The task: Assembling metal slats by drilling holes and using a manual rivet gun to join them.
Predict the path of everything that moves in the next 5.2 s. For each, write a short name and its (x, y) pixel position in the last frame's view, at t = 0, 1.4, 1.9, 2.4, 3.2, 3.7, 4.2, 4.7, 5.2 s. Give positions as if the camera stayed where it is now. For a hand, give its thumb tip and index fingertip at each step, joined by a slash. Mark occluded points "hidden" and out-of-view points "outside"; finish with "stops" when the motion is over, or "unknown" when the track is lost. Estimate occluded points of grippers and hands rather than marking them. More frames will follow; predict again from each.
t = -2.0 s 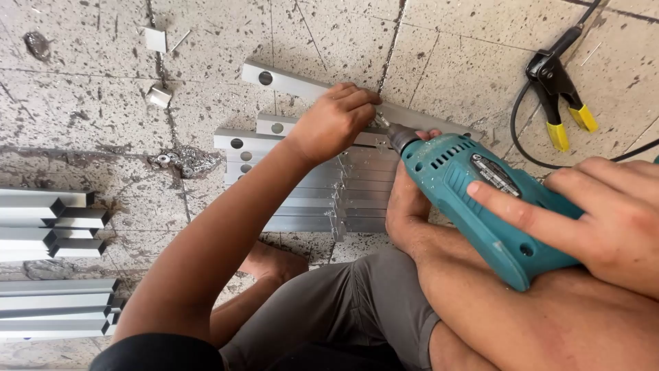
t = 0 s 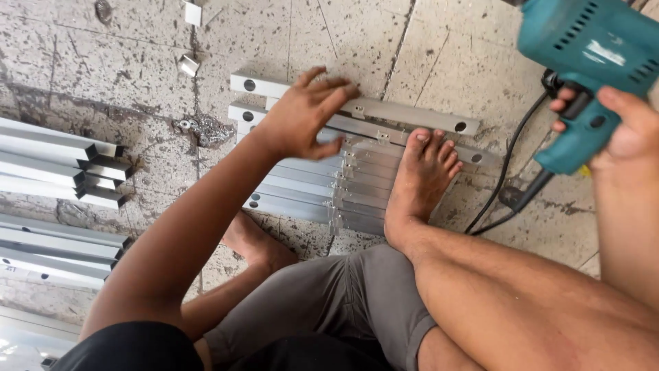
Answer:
teal electric drill: (587, 62) (528, 106) stops
yellow-handled rivet gun: (581, 119) (581, 119) (581, 119) (577, 130) (272, 157) (278, 229) (278, 262) (327, 265) (340, 266)
aluminium slat with holes: (355, 106) (342, 121) stops
small silver rivet: hidden hidden hidden hidden hidden hidden hidden (336, 294) (366, 250)
left hand: (344, 134)/(360, 93) (289, 256)/(312, 226) (316, 228)/(336, 194) (327, 206)/(340, 161) (303, 190)/(291, 180) (286, 262)/(259, 234) (290, 284)/(272, 257) (323, 270)/(320, 264) (351, 293)/(333, 267)
right hand: (602, 94)/(576, 68) (479, 251)/(524, 218) (615, 179)/(639, 148) (552, 167)/(586, 144) (315, 244)/(322, 227) (397, 85)/(403, 74) (328, 366)/(310, 340) (331, 300)/(330, 291) (369, 306)/(363, 259)

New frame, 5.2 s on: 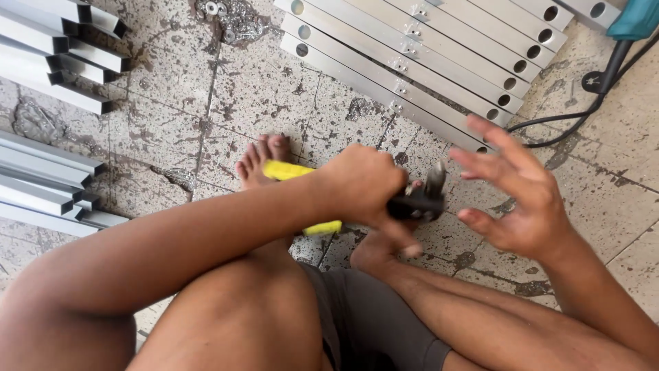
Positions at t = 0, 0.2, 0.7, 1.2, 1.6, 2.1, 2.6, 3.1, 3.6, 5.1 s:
yellow-handled rivet gun: (389, 202) (464, 145) (440, 168) (435, 156) (399, 127) (402, 118) (407, 113) (370, 100) (372, 110) outside
aluminium slat with holes: (391, 102) (391, 102) (391, 102) (391, 102) (349, 84) (339, 81) (335, 78) (329, 69) (298, 47) (298, 47)
small silver rivet: (439, 167) (412, 76) (399, 114) hidden hidden hidden hidden hidden hidden hidden
left hand: (415, 222)/(387, 196) (493, 151)/(469, 164) (465, 122)/(462, 159) (445, 112)/(444, 153) (398, 82)/(408, 124) (314, 131)/(300, 74) (318, 131)/(304, 74) (319, 130)/(303, 73) (324, 131)/(303, 66) outside
right hand: (458, 220)/(455, 156) (439, 255)/(433, 180) (434, 219)/(448, 224) (436, 209)/(452, 209) (411, 180)/(425, 183) (435, 136)/(437, 155) (453, 127)/(452, 133) (405, 111)/(404, 105) (369, 123)/(383, 95) outside

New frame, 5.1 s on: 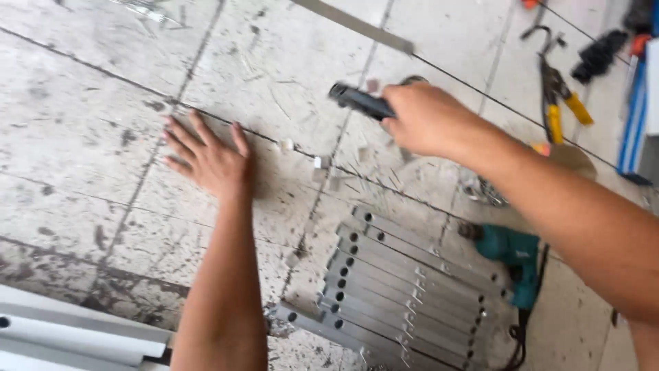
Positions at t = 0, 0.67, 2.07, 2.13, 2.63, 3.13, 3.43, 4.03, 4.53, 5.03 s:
yellow-handled rivet gun: (376, 106) (334, 62) (307, 96) stops
red-handled rivet gun: (531, 3) (531, 3) (325, 48) (298, 86) (293, 177) (243, 179) (258, 177) (263, 193) (388, 362) (372, 338)
small silver rivet: hidden hidden hidden hidden hidden hidden hidden (496, 261) outside outside
left hand: (235, 123)/(191, 111) (237, 115)/(190, 105) (235, 110)/(188, 102) (231, 113)/(191, 101) (202, 216)/(237, 147) (208, 171)/(216, 182) (213, 175)/(223, 176) (277, 260)/(284, 222) outside outside
right hand: (384, 125)/(386, 111) (354, 51)/(358, 53) outside outside (249, 141)/(260, 156) (258, 26)/(243, 24) (259, 35)/(258, 33) (492, 268)/(493, 258) outside outside

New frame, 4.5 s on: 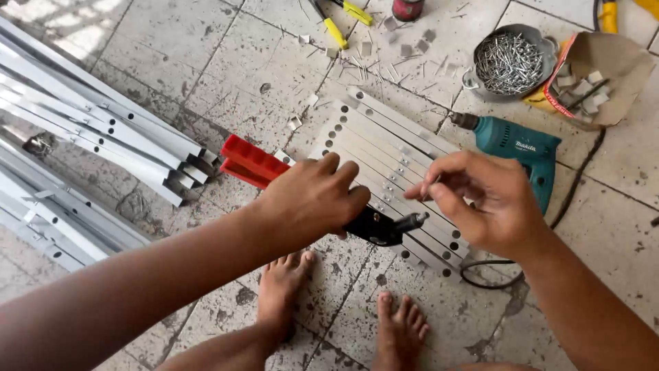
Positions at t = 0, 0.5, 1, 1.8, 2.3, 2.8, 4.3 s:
red-handled rivet gun: (345, 211) (332, 200) (318, 196) (333, 171) (387, 163) (409, 140) (382, 232)
aluminium slat with holes: (283, 159) (283, 159) (283, 159) (283, 159) (283, 159) (283, 159) (324, 194)
small silver rivet: (432, 185) (405, 191) (385, 186) (405, 133) (457, 106) (452, 80) (342, 204)
left hand: (348, 228)/(343, 195) (343, 229)/(334, 184) (341, 220)/(326, 185) (366, 197)/(341, 167) (430, 188)/(393, 160) (432, 165)/(395, 142) (321, 216)/(326, 194)
right hand: (429, 194)/(425, 194) (412, 185)/(408, 184) (394, 183)/(392, 180) (390, 227)/(389, 157) (356, 230)/(366, 201) (397, 181)/(389, 193) (392, 247)/(402, 275)

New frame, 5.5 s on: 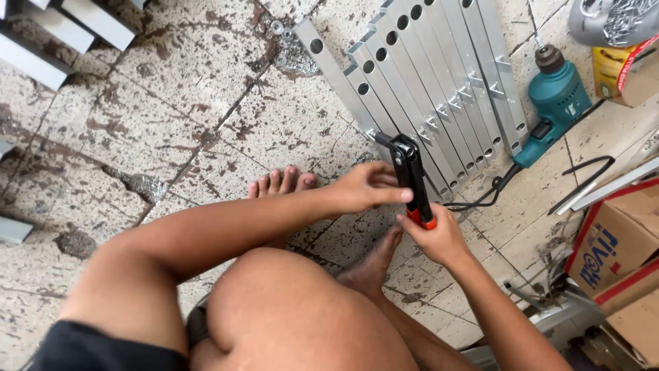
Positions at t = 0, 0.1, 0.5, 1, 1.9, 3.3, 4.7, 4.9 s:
red-handled rivet gun: (411, 180) (407, 179) (408, 187) (393, 185) (416, 189) (437, 226) (434, 249) (436, 250)
small silver rivet: hidden hidden hidden hidden hidden (629, 140) (584, 335) (584, 334)
left hand: (410, 198)/(404, 176) (419, 171)/(424, 174) (412, 163)/(420, 189) (408, 151)/(412, 186) (446, 206)/(424, 197) (442, 209)/(438, 212) (443, 243)/(441, 248) (450, 246)/(446, 250)
right hand: (396, 219)/(417, 232) (392, 217)/(408, 230) (429, 268)/(408, 236) (369, 234)/(376, 232) (369, 231)/(382, 213) (642, 142)/(641, 133) (597, 341)/(589, 325) (590, 343)/(586, 323)

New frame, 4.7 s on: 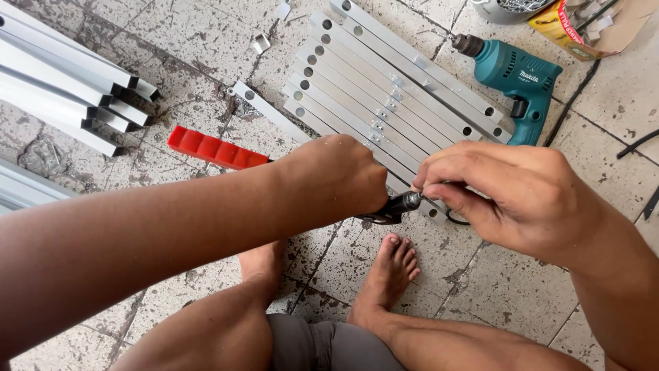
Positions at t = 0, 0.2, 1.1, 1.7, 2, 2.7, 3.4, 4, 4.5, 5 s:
red-handled rivet gun: (340, 196) (339, 194) (463, 82) (456, 181) (440, 190) (337, 224) (330, 217) (334, 219) (328, 213) (406, 148)
aluminium slat with holes: (335, 131) (335, 131) (335, 131) (335, 131) (335, 131) (361, 156) (355, 146) stops
small silver rivet: (422, 194) (419, 191) hidden hidden (396, 141) (384, 163) (367, 193) (374, 189) (363, 138) (352, 87)
left hand: (349, 189)/(347, 193) (354, 188)/(349, 192) (513, 106)/(479, 47) (355, 203)/(351, 183) (377, 211)/(372, 173) (332, 243)/(332, 216) (338, 216)/(342, 215) (338, 213)/(338, 218) (329, 209)/(331, 214) (455, 151)/(431, 131)
right hand: (434, 194)/(427, 183) (427, 198)/(418, 179) (371, 170)/(389, 176) (446, 229)/(450, 233) (413, 226)/(412, 239) (387, 176)/(387, 168) (379, 198)/(366, 183) (385, 186)/(377, 184) (369, 196)/(345, 177) (359, 222)/(373, 163)

